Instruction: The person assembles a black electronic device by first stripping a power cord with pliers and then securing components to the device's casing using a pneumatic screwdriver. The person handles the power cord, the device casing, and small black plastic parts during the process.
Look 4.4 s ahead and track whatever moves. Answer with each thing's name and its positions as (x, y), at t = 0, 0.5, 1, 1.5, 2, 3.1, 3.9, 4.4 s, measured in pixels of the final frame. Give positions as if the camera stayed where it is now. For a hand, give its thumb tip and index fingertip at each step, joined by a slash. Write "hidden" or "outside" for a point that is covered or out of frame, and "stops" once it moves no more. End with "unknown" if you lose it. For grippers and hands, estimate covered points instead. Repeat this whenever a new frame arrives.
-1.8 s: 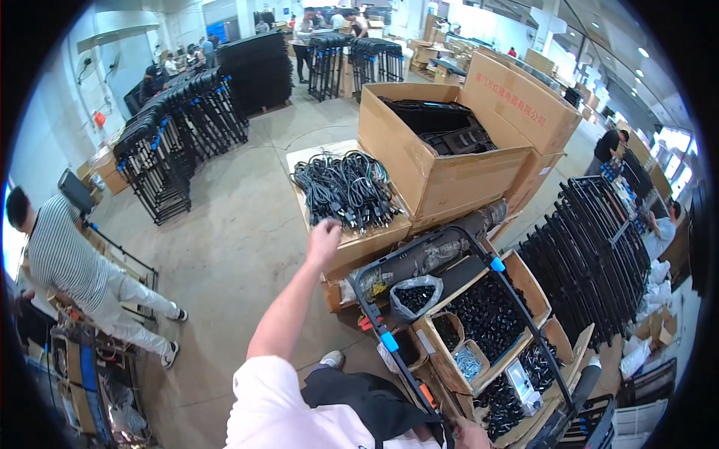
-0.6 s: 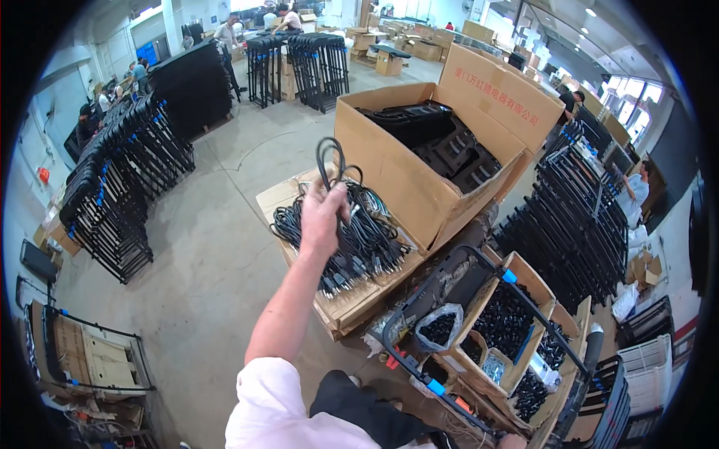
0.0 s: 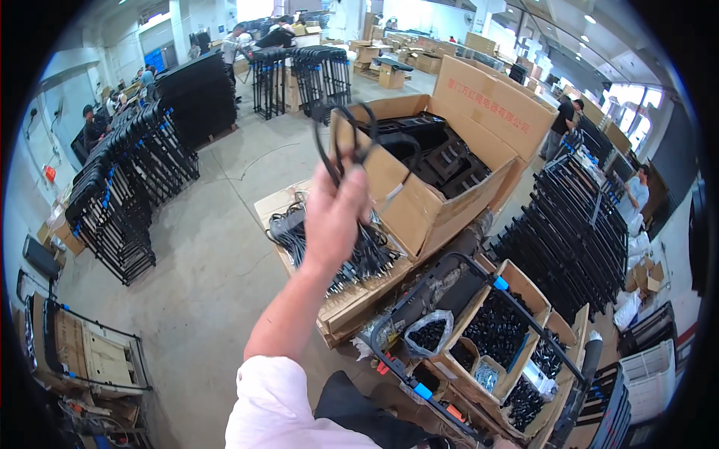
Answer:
black power cord: (348, 140) (463, 348) (449, 384) (451, 384) (449, 393) (477, 417) (437, 426) (390, 416)
left hand: (359, 171)/(360, 156) (460, 365)/(455, 370) (443, 396)/(435, 389) (443, 396)/(433, 390) (437, 404)/(433, 400) (410, 394)/(423, 372) (426, 396)/(426, 396) (371, 384)/(380, 388)
right hand: (494, 446)/(495, 447) outside outside/(495, 440) (483, 440)/(499, 437) (496, 380)/(477, 376) (517, 396)/(511, 383) (438, 433)/(427, 430) (398, 419)/(387, 420)

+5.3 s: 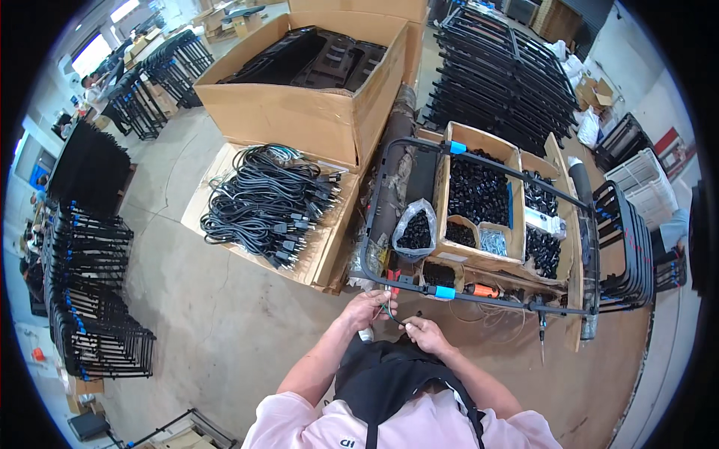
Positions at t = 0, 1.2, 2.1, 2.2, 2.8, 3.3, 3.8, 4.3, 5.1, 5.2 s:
black power cord: (401, 326) (401, 324) (392, 308) (391, 309) (378, 310) (376, 313) (379, 301) (380, 294) (383, 286) (385, 286)
left hand: (387, 293)/(394, 296) (388, 290)/(395, 294) (394, 333)/(393, 321) (394, 329)/(394, 326) (374, 319)/(379, 323) (368, 325)/(375, 329) (379, 311)/(383, 314) (383, 292)/(389, 296) stops
right hand: (407, 325)/(402, 328) (405, 324)/(398, 326) (394, 309)/(389, 308) (393, 310)/(391, 307) (391, 269)/(395, 275) (393, 259)/(393, 267) (399, 225)/(396, 234) (408, 226)/(409, 235) (380, 232)/(381, 236) (380, 232)/(381, 236)

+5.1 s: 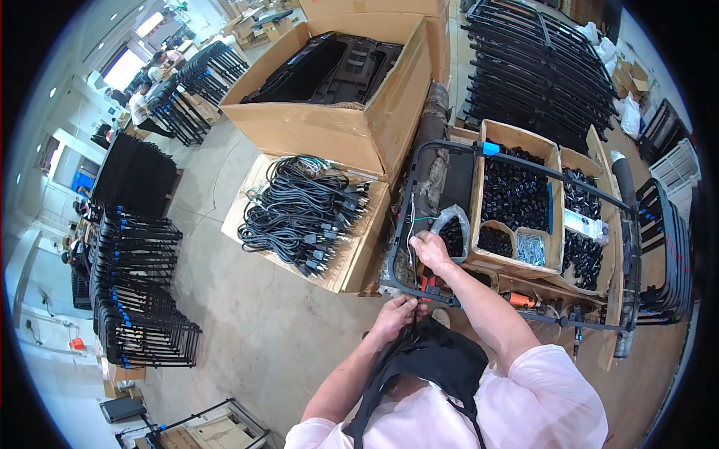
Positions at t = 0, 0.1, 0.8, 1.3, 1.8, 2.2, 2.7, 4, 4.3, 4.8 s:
small black plastic cord clip: hidden hidden hidden (445, 241) (451, 241) (463, 283) (424, 303) hidden (409, 299) (402, 305)
right hand: (413, 239)/(415, 243) (413, 239)/(414, 243) (453, 240)/(452, 239) (448, 248)/(450, 242) (451, 246)/(454, 242) (465, 282)/(462, 283) (431, 306)/(425, 307) (416, 304)/(409, 297) (419, 300)/(414, 293) (412, 306)/(408, 301)

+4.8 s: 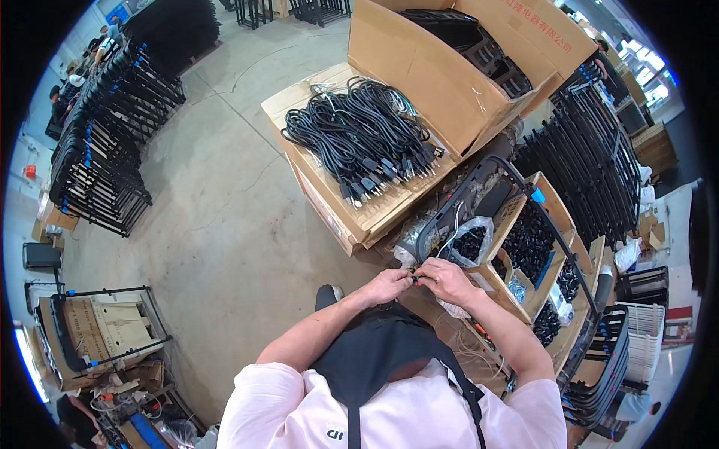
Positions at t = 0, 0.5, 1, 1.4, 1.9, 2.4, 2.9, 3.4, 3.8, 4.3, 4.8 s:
red-handled pliers: (426, 268) (426, 268) (426, 268) (418, 270) (410, 318) (403, 306) (405, 309) (412, 305) (410, 299) (412, 296) (405, 298)
left hand: (411, 281)/(411, 286) (410, 281)/(411, 286) (411, 282)/(412, 289) (408, 288)/(407, 294) (412, 286)/(412, 294) (409, 285)/(405, 294) (403, 283)/(406, 288) (414, 268)/(410, 271) (439, 267)/(428, 258) (443, 263)/(433, 257) (446, 264)/(436, 257)
right hand: (423, 282)/(421, 275) (422, 280)/(421, 276) (416, 303)/(424, 296) (415, 275)/(425, 278) (400, 329)/(412, 323) (399, 325)/(416, 310) (395, 331)/(426, 305) (402, 324)/(428, 298) (397, 313)/(424, 293) (392, 300)/(422, 288) (393, 312)/(417, 295)

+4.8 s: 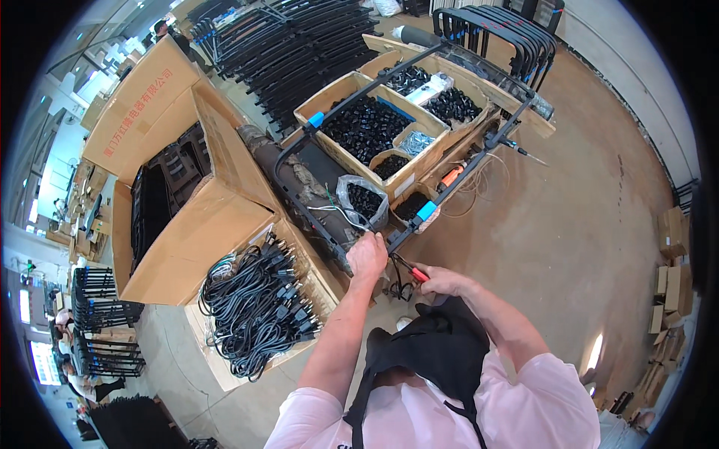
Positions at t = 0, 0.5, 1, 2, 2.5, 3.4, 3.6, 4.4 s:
black power cord: (398, 276) (395, 275) (392, 270) (360, 231) (400, 277) stops
red-handled pliers: (413, 271) (430, 267) (390, 247) stops
black plastic casing cover: (155, 202) (155, 202) (155, 202) (155, 202) (155, 202) (156, 212) (152, 209) (304, 159)
left hand: (380, 234)/(373, 242) (375, 240)/(371, 249) (371, 245)/(367, 258) (377, 233)/(372, 239) (237, 201)/(233, 200) (188, 211)/(187, 211) (181, 205)/(179, 205) (337, 219)/(329, 216)
right hand: (426, 285)/(411, 260) (440, 281)/(439, 277) (397, 261)/(399, 251) (408, 271)/(412, 265) (420, 249)/(418, 247) (423, 233)/(420, 231) (414, 233)/(412, 228) (315, 155)/(306, 155)

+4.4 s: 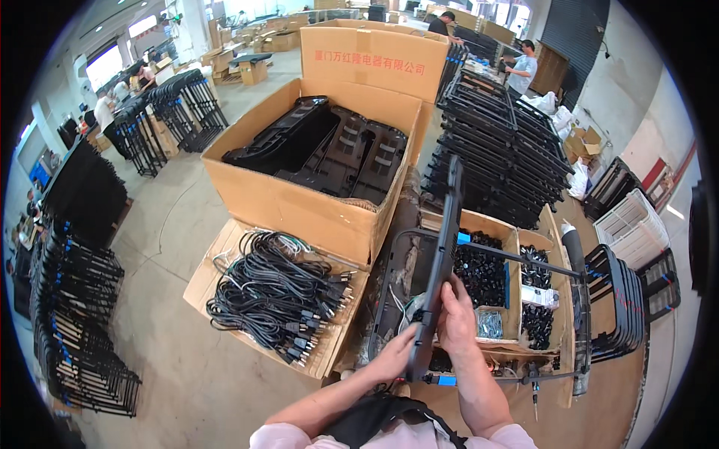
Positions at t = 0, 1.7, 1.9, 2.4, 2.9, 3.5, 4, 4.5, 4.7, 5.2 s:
black plastic casing cover: (438, 269) (400, 300) stops
orange pneumatic screwdriver: (482, 368) (482, 368) (481, 366) (493, 359) (493, 396) (515, 407) (544, 389) (534, 378) (530, 376) (504, 364)
handful of small black screws: hidden hidden hidden hidden (436, 358) (441, 359) (441, 361) (435, 364) (433, 365) (424, 368)
left hand: (405, 326)/(402, 316) (441, 386)/(441, 383) (444, 363)/(446, 353) (439, 372)/(439, 361) (442, 351)/(440, 354) (447, 349)/(451, 353) (448, 352)/(453, 354) (443, 362)/(449, 363) (427, 382)/(432, 384) (417, 354)/(427, 359)
right hand: (451, 287)/(443, 271) (470, 378)/(467, 381) (473, 364)/(469, 370) (487, 356)/(483, 359) (485, 395)/(481, 392) (491, 415)/(504, 397) (517, 393)/(537, 369) (512, 381)/(527, 358) (508, 379)/(519, 355) (485, 367)/(493, 338)

